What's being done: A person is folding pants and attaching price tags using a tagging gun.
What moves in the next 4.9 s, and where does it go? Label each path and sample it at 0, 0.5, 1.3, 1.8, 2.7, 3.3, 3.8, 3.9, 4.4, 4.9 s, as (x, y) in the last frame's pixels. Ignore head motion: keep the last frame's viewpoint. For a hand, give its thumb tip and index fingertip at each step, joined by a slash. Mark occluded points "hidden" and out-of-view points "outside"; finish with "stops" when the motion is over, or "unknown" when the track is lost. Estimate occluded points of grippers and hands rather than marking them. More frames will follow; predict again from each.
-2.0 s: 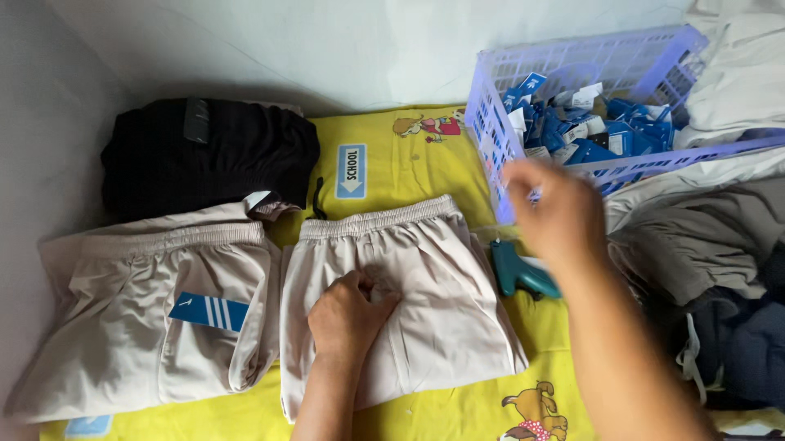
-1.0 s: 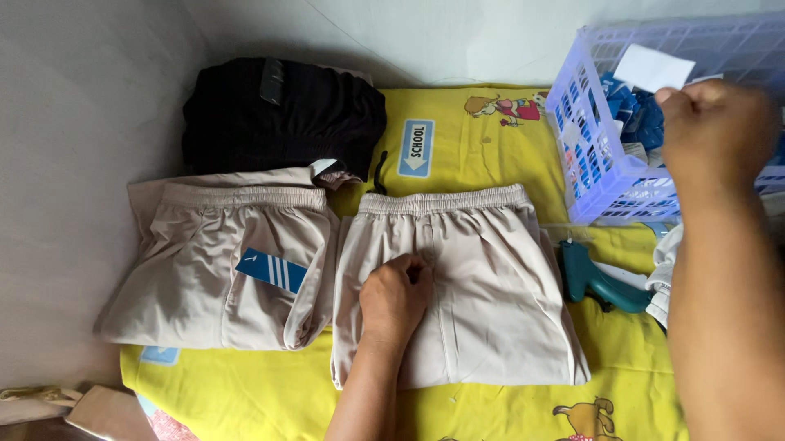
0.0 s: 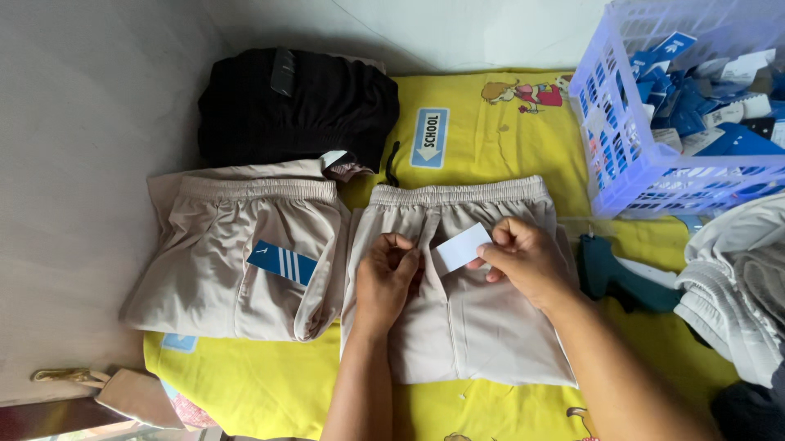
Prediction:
white price tag: (462, 249) (465, 250) (468, 265) (452, 266) (457, 245) (451, 256) (455, 264) (455, 266) (454, 264) (447, 259)
teal tagging gun: (619, 274) (619, 274) (619, 274) (619, 274) (619, 274) (619, 274) (605, 270) (604, 273) (625, 250) (480, 287)
left hand: (414, 263)/(416, 259) (430, 274)/(427, 258) (417, 265)/(410, 257) (427, 267)/(425, 263) (424, 270)/(429, 269) (429, 272)/(429, 270) (427, 271)/(426, 266) stops
right hand: (479, 261)/(498, 256) (475, 259)/(475, 247) (469, 268)/(460, 262) (444, 281)/(431, 269) (454, 254)/(466, 247) (449, 271)/(459, 246) (613, 295)/(617, 255) (613, 310)/(619, 258) (631, 288)/(649, 235) (492, 306)/(467, 275)

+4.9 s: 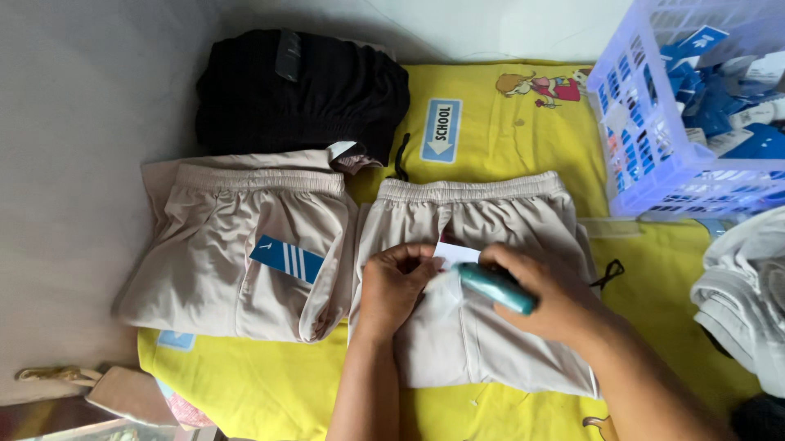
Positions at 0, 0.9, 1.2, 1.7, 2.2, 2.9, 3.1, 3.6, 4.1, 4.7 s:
white price tag: (459, 255) (460, 251) (461, 250) (461, 248) (461, 245) (467, 242) (468, 241) (468, 242) (467, 243) (465, 252)
teal tagging gun: (497, 287) (478, 290) (475, 291) (474, 287) (476, 286) (480, 281) (481, 280) (481, 282) (485, 282) (537, 276)
left hand: (440, 271)/(439, 260) (445, 271)/(441, 262) (444, 274)/(442, 263) (447, 274)/(446, 259) (442, 273)/(406, 222) (457, 283)/(412, 225) (457, 277)/(410, 225) (447, 269)/(411, 226) (447, 267)/(409, 225) (434, 269)/(405, 225)
right hand: (508, 306)/(482, 273) (494, 295)/(478, 275) (494, 296)/(477, 275) (491, 292)/(475, 272) (488, 289)/(474, 268) (480, 288)/(473, 262) (480, 294)/(478, 268) (470, 290)/(485, 276) (472, 298)/(483, 274) (513, 288)/(510, 276)

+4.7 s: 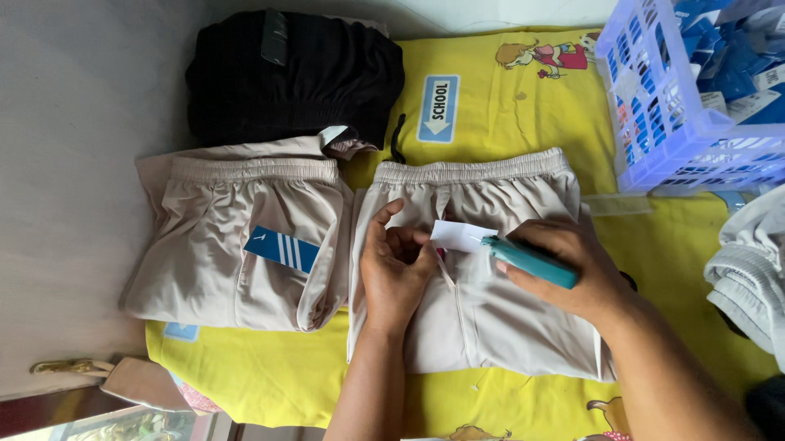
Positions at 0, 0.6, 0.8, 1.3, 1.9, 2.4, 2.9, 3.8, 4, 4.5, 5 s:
beige folded pants: (476, 267) (476, 267) (476, 267) (476, 267) (484, 274) (426, 262) (225, 244) (222, 251) (230, 238) stops
white price tag: (464, 236) (499, 246) (499, 246) (499, 246) (493, 244) (455, 220) (239, 210) (248, 212) stops
teal tagging gun: (534, 261) (622, 243) (667, 237) (643, 232) (651, 238) stops
left hand: (432, 255)/(401, 210) (458, 268)/(465, 229) (466, 276)/(434, 205) (414, 259)/(398, 226) (408, 258)/(372, 258) (327, 249)/(323, 206) (163, 226)/(117, 185) (255, 235)/(202, 198) (257, 225)/(207, 194) (580, 264)/(585, 246) (679, 310)/(662, 217)
right hand: (513, 273)/(509, 260) (635, 266)/(633, 220) (659, 271)/(682, 229) (638, 261)/(652, 229) (542, 270)/(564, 279) (517, 253)/(528, 201) (307, 260)/(338, 215) (287, 285)/(291, 230) (336, 283)/(333, 239) (735, 252)/outside outside

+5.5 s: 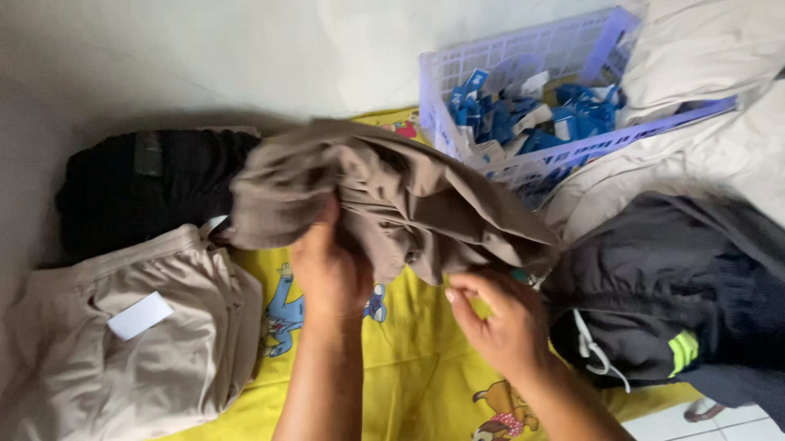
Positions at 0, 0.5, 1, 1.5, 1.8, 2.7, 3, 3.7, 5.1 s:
brown pants: (386, 202) (272, 230) (337, 305) (364, 306) (322, 200) (346, 297) (341, 271) (345, 311) (359, 272)
left hand: (328, 203)/(328, 192) (274, 239)/(238, 201) (228, 361)/(233, 286) (302, 337)/(297, 311) (226, 224)/(213, 218) (271, 276)/(265, 282) (267, 257)/(258, 247) (246, 345)/(220, 301) (263, 344)/(280, 327)
right hand: (448, 298)/(449, 283) (338, 251)/(360, 187) (430, 259)/(419, 234) (402, 284)/(394, 262) (391, 133)/(397, 128) (396, 290)/(424, 249) (413, 253)/(430, 210) (421, 400)/(399, 318) (452, 298)/(430, 294)

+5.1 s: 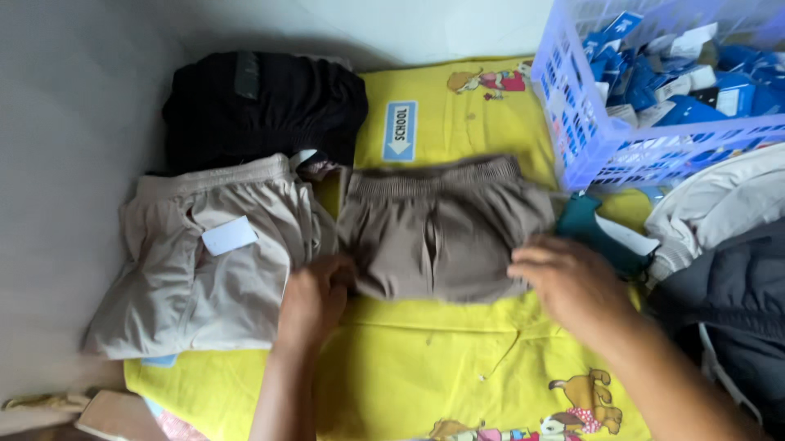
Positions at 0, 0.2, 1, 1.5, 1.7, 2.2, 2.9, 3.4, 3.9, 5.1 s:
white price tag: hidden hidden hidden hidden hidden hidden hidden (639, 63) (463, 249) (453, 256)
left hand: (338, 286)/(355, 273) (353, 289)/(369, 245) (429, 257)/(420, 249) (400, 233)/(410, 240) (437, 252)/(422, 252) (427, 263)/(424, 249) (421, 258)/(417, 237) (423, 254)/(420, 240) (414, 254)/(410, 235) (434, 269)/(422, 240)
right hand: (540, 280)/(516, 271) (532, 288)/(504, 265) (437, 282)/(444, 236) (446, 281)/(450, 244) (510, 240)/(506, 225) (617, 135)/(615, 131) (593, 126)/(584, 112) (657, 50)/(662, 44) (462, 241)/(451, 228) (440, 276)/(439, 274)

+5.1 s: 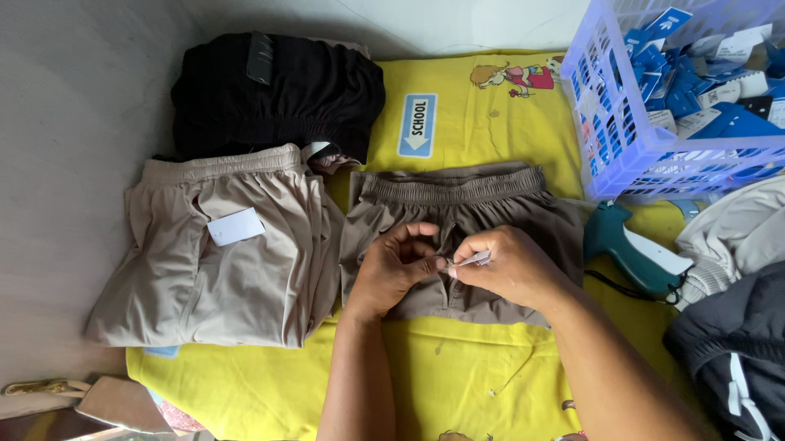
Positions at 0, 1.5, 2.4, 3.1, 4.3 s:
white price tag: (471, 260) (467, 244) (480, 235) (480, 235) (466, 255)
left hand: (450, 271)/(438, 239) (427, 245)/(443, 232) (435, 240)/(440, 235) stops
right hand: (456, 279)/(455, 277) (457, 249)/(454, 244) (495, 239)/(459, 212) (481, 245)/(455, 209) (462, 252)/(461, 244)

